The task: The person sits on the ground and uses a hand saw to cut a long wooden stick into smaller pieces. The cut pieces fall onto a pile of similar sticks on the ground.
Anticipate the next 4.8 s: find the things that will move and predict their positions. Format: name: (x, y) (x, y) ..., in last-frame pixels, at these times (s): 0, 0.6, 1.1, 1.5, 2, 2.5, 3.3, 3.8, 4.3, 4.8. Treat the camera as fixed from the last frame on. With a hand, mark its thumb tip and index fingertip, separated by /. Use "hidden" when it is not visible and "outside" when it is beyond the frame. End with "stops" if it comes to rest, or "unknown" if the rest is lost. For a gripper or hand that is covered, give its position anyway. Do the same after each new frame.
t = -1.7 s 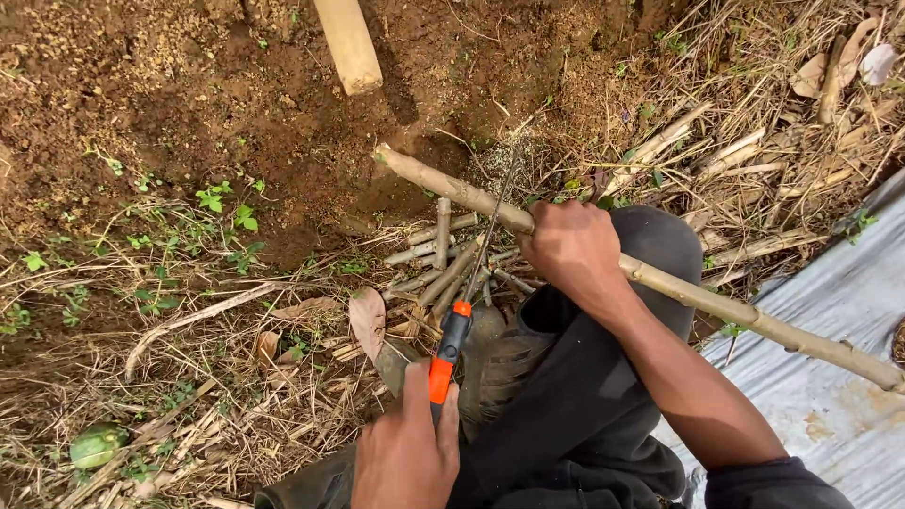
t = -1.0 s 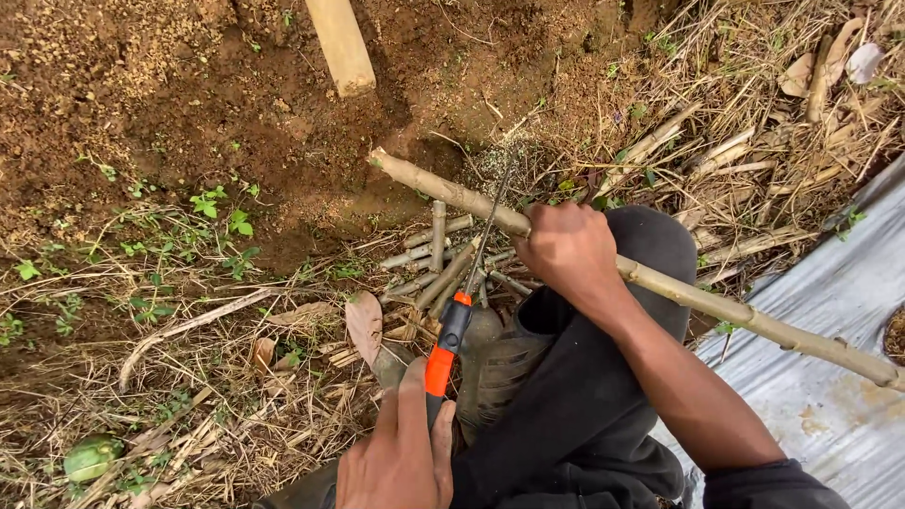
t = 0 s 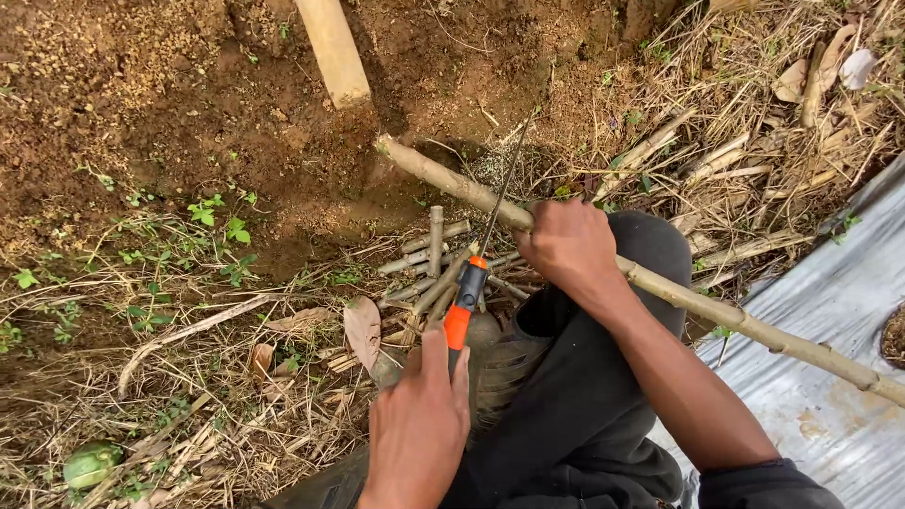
hand saw with orange and black handle: (479, 259) (467, 290) (460, 297) (488, 246) (488, 238) (479, 256) (491, 226) (460, 299) (459, 313) (492, 223)
left hand: (470, 362)/(444, 343) (451, 384)/(428, 367) (444, 380)/(422, 361) (463, 335)/(444, 316) (469, 322)/(451, 303) (458, 342)/(441, 319) (470, 303)/(453, 286) (447, 367)/(428, 345) (448, 382)/(427, 359) (472, 303)/(455, 283)

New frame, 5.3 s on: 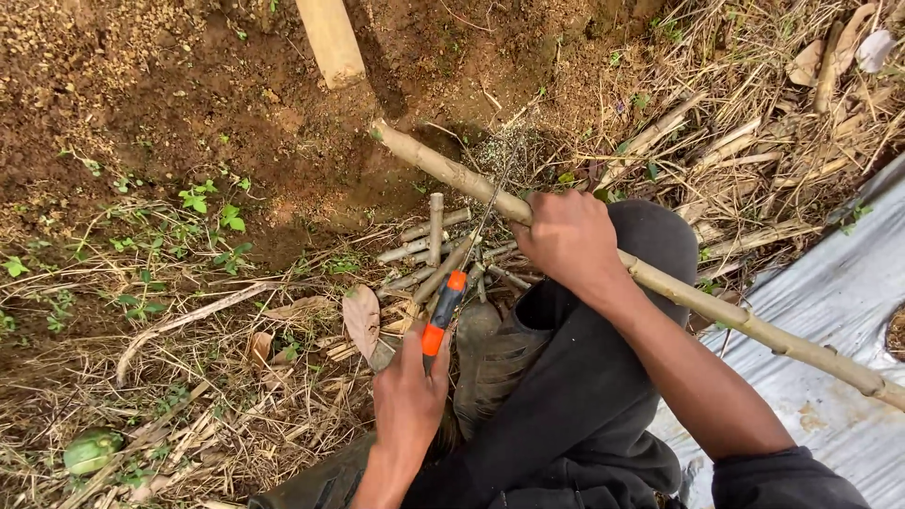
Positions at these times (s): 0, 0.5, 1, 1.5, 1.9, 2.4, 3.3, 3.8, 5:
hand saw with orange and black handle: (460, 277) (458, 289) (467, 269) (478, 250) (455, 300) (484, 229) (453, 301) (451, 308) (480, 240)
left hand: (447, 347)/(425, 332) (443, 371)/(423, 351) (450, 350)/(433, 334) (463, 331)/(440, 321) (443, 392)/(420, 347) (470, 333)/(445, 302) (442, 397)/(419, 371) (440, 391)/(416, 381) (458, 328)/(437, 323)

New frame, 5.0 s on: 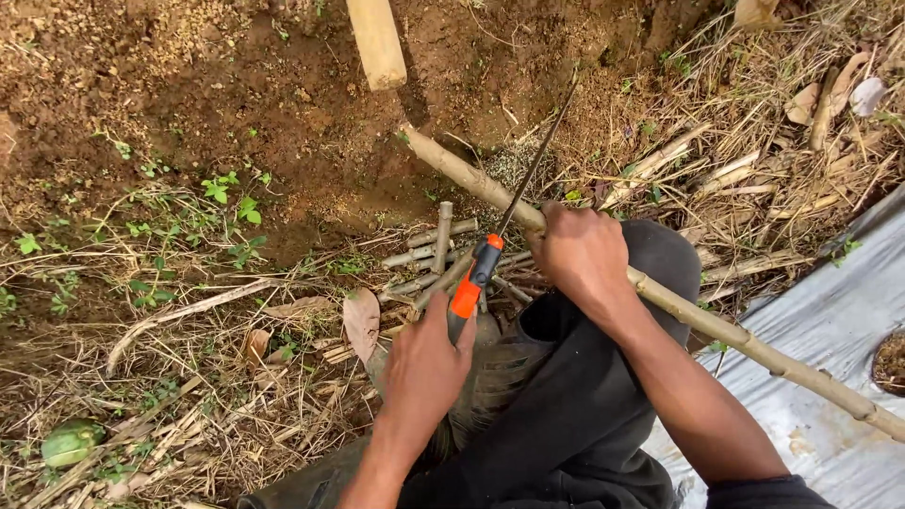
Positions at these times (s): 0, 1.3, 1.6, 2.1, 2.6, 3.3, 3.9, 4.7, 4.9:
hand saw with orange and black handle: (496, 239) (437, 287) (429, 290) (423, 294) (416, 297) (416, 294) (483, 304) (499, 301) (498, 305)
long wooden stick: (649, 288) (691, 305) (690, 313) (690, 313) (694, 316) (685, 288) stops
short cut stick piece: hidden hidden (490, 180) (468, 168) (469, 184) stops
left hand: (471, 324)/(450, 318) (436, 360)/(425, 377) (433, 362)/(418, 381) (430, 365)/(417, 378) (424, 365)/(410, 383) (425, 364)/(409, 384) (473, 375)/(456, 380) (489, 367)/(472, 376) (490, 376)/(465, 388)
right hand: (529, 229)/(558, 237) (507, 227)/(503, 194) (481, 175)/(481, 173) (468, 195)/(471, 150) (667, 294)/(688, 275) (627, 253)/(665, 265) (563, 240)/(588, 241) (558, 235)/(589, 242) (556, 234)/(589, 242)

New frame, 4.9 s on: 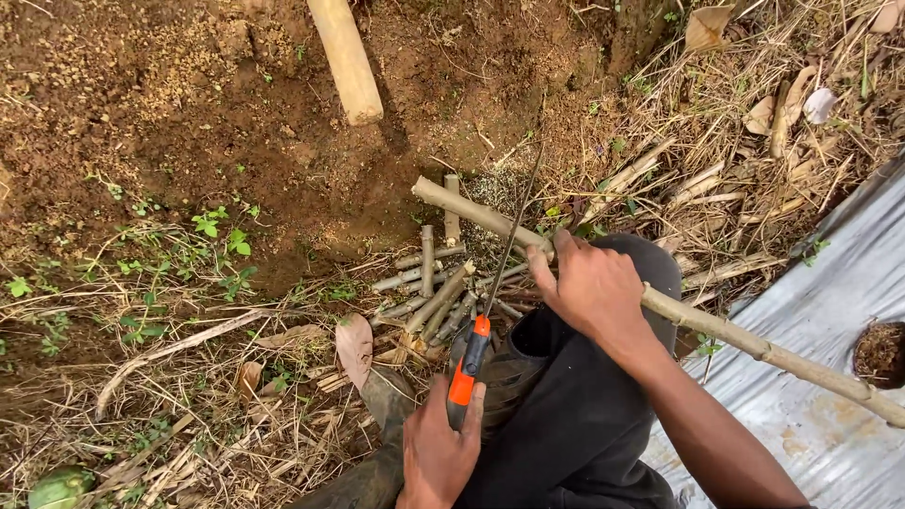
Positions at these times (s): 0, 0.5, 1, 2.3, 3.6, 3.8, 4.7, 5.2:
hand saw with orange and black handle: (484, 322) (491, 335) (490, 333) (511, 281) (457, 393) (482, 337) (484, 334) (465, 382)
long wooden stick: (656, 301) (654, 306) (653, 305) (676, 323) (650, 304) (656, 309) (656, 315) (643, 300)
left hand: (480, 393)/(457, 407) (483, 408)/(462, 407) (479, 408)/(452, 381) (499, 345)/(479, 336) (451, 454)/(433, 454) (474, 404)/(450, 405) (470, 415)/(450, 379) (458, 459)/(438, 431)
right hand: (533, 251)/(565, 257) (535, 256)/(562, 253) (531, 266)/(566, 259) (555, 258)/(564, 267) (549, 262)/(564, 261) (542, 262)/(562, 260) (553, 263)/(557, 271) (559, 257)/(557, 260)

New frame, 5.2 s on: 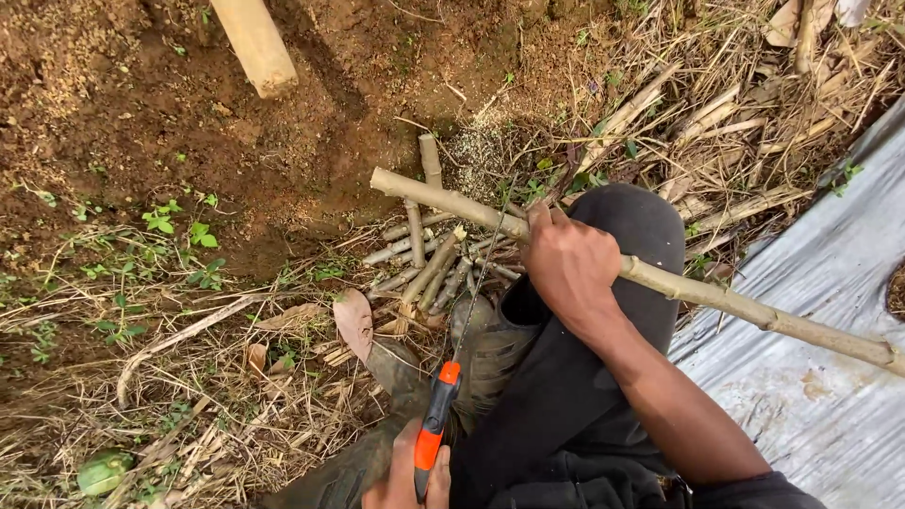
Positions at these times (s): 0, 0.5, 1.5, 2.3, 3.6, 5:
hand saw with orange and black handle: (451, 369) (466, 330) (496, 267) (483, 284) (474, 317) (490, 273)
long wooden stick: (638, 271) (646, 268) (660, 286) (661, 286) (660, 282) (659, 274)
left hand: (445, 450)/(424, 421) (459, 409)/(442, 383) (489, 337)/(468, 345) (482, 342)/(466, 364) (474, 360)/(465, 371) (483, 319)/(474, 325)
right hand: (547, 228)/(545, 231) (548, 235)/(551, 230) (536, 240)/(555, 239) (543, 234)/(552, 236) (535, 236)/(555, 235) (527, 241)/(554, 223)

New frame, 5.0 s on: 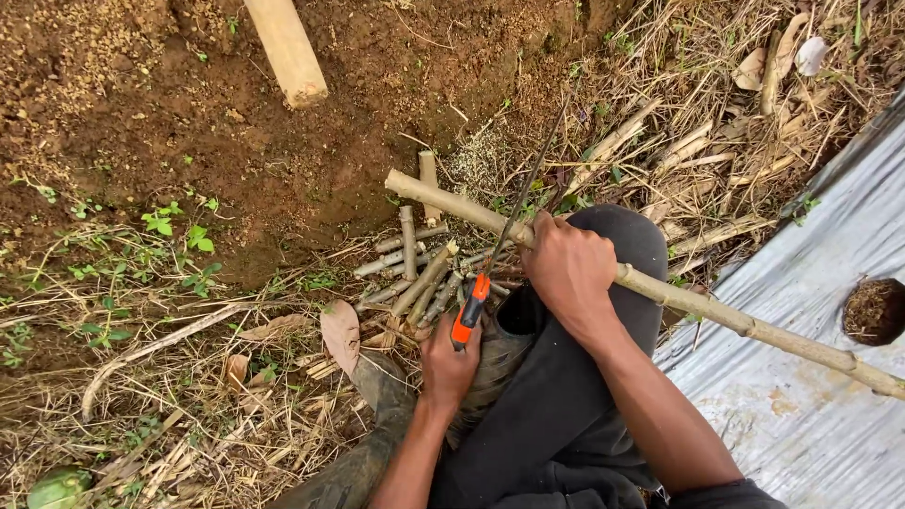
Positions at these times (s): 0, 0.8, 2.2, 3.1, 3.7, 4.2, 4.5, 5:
hand saw with orange and black handle: (484, 281) (496, 261) (492, 273) (480, 283) (500, 256) (497, 251) (478, 302) (483, 290)
long wooden stick: (645, 284) (656, 306) (663, 297) (656, 279) (661, 295) (660, 298) (661, 306) (662, 297)
left hand: (477, 326)/(467, 331) (490, 302)/(486, 317) (483, 306)/(485, 315) (476, 319)/(476, 329) (488, 301)/(488, 314) (488, 304)/(486, 322) (475, 327)/(475, 339) (479, 317)/(480, 325)
right hand: (521, 250)/(547, 235) (528, 263)/(540, 240) (536, 238)/(556, 232) (537, 243)/(555, 235) (526, 244)/(552, 240) (530, 253)/(548, 245) (526, 249)/(547, 245) (529, 240)/(552, 234)

